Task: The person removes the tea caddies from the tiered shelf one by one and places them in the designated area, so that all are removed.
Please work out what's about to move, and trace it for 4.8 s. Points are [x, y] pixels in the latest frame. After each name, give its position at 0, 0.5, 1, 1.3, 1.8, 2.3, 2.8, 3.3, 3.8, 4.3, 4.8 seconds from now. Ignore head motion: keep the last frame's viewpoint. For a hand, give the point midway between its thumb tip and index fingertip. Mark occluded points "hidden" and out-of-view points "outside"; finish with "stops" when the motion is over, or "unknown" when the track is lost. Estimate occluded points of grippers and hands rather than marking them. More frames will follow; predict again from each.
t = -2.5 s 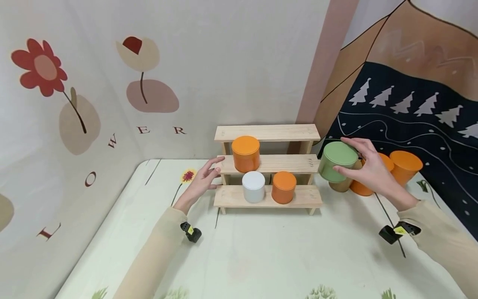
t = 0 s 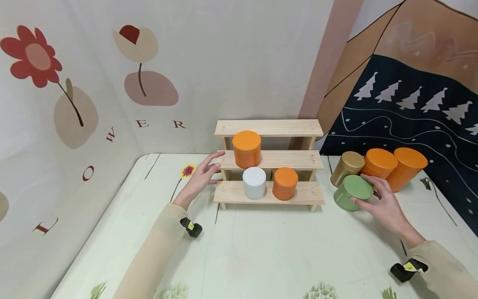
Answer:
right hand: [352, 186] [352, 187] [359, 182] [361, 174] [349, 166] [322, 164] [303, 160] [287, 156] [274, 140] [254, 141] [238, 141]

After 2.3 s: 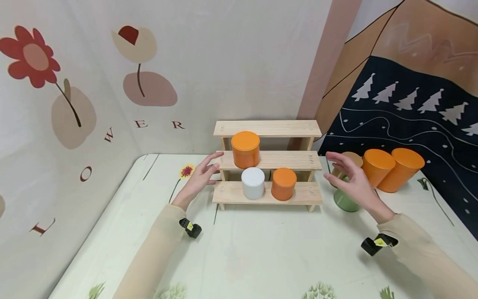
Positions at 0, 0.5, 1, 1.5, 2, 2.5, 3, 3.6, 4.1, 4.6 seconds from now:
wide orange tea caddy: [246, 149] [246, 149] [246, 149] [246, 149] [246, 149] [245, 150] [246, 150] [251, 150] [261, 148] [273, 146]
right hand: [321, 164] [302, 160] [285, 156] [272, 140] [253, 141] [237, 141] [237, 142] [242, 141] [252, 137] [265, 136]

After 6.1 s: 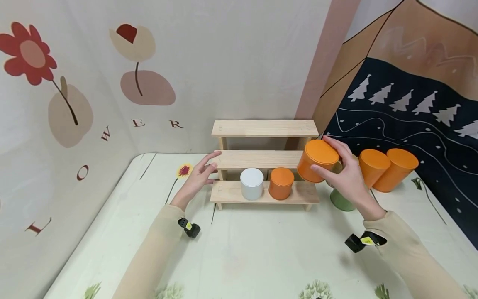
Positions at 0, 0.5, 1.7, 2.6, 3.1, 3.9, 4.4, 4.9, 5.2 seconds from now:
wide orange tea caddy: [317, 161] [336, 165] [383, 180] [388, 189] [379, 194] stops
right hand: [313, 151] [333, 154] [384, 170] [389, 180] [379, 187] [381, 183] [371, 177] [350, 179] [334, 179]

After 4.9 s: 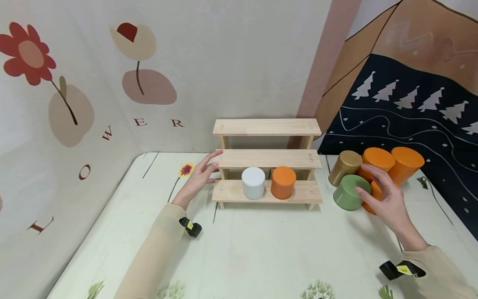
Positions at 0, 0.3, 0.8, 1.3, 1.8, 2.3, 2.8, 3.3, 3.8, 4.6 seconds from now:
small orange tea caddy: [283, 183] [283, 183] [283, 183] [283, 183] [283, 182] [287, 184] [302, 184] [316, 187] [329, 193] [345, 199]
left hand: [213, 156] [213, 156] [213, 156] [213, 156] [213, 156] [213, 158] [208, 165] [202, 172] [203, 183] [213, 190]
right hand: [354, 178] [337, 179] [309, 183] [291, 183] [280, 179] [281, 178] [297, 179] [314, 183] [327, 188] [343, 194]

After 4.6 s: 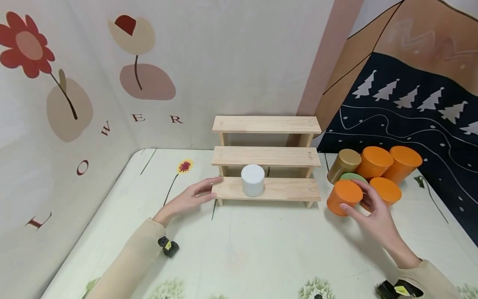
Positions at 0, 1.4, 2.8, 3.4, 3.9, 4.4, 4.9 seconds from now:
small orange tea caddy: [344, 198] [354, 212] [360, 217] stops
right hand: [342, 193] [355, 209] [367, 203] [339, 192] [307, 188] [276, 188] [257, 178]

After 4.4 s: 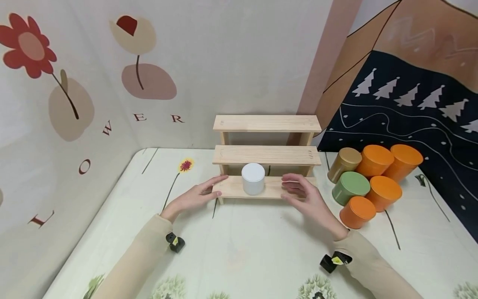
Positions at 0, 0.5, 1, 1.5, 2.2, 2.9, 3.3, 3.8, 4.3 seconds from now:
white tea caddy: [253, 179] [253, 179] [253, 179] [254, 180] [263, 183] [279, 185] [290, 186] [309, 186] [327, 186]
right hand: [276, 186] [257, 177] [249, 172] [248, 176] [259, 179] [275, 180] [288, 181] [307, 181] [327, 182]

